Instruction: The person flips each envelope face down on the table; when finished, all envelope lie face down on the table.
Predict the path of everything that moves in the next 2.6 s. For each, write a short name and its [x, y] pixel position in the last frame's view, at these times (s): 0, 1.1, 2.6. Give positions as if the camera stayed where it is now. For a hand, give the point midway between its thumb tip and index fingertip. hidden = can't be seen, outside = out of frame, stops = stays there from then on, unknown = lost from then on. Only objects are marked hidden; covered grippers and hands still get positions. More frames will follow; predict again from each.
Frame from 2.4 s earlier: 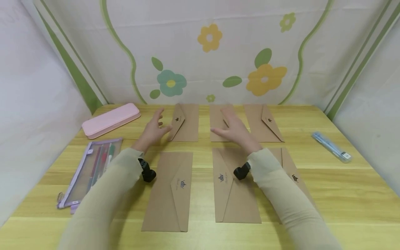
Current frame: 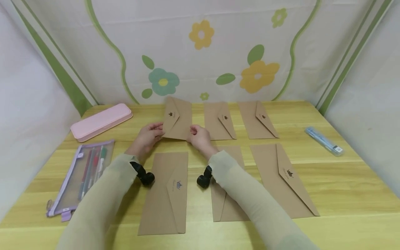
brown paper envelope: [177, 119] [171, 114] [180, 107]
left hand: [163, 127] [164, 115] [178, 114]
right hand: [188, 133] [177, 132] [174, 123]

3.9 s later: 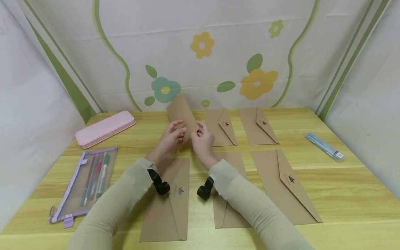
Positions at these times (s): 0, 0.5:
left hand: [183, 124] [170, 126]

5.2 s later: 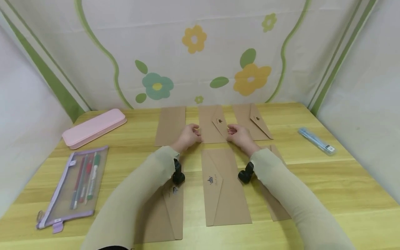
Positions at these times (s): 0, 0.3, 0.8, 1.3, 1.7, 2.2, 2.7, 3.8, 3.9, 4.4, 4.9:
brown paper envelope: [213, 124] [213, 124] [212, 125] [211, 123] [209, 120] [205, 118] [202, 117] [204, 112] [204, 112] [206, 110] [207, 108]
left hand: [201, 134] [201, 134] [201, 133] [199, 130] [199, 126] [199, 120] [200, 115] [208, 114] stops
right hand: [228, 132] [227, 133] [226, 134] [225, 134] [221, 133] [215, 133] [209, 132] [207, 125] [207, 125] [210, 126] [224, 122]

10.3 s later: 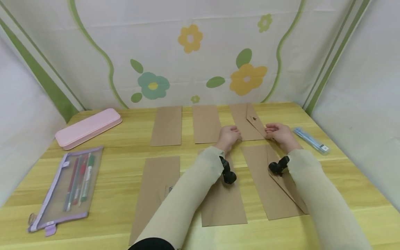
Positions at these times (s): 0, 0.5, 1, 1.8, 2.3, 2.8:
brown paper envelope: [248, 122] [247, 121] [244, 119] [234, 115] [232, 113] [230, 112]
left hand: [241, 132] [240, 130] [240, 127] [232, 119] [233, 115] [236, 112]
right hand: [267, 130] [267, 131] [263, 131] [247, 131] [243, 131] [240, 129]

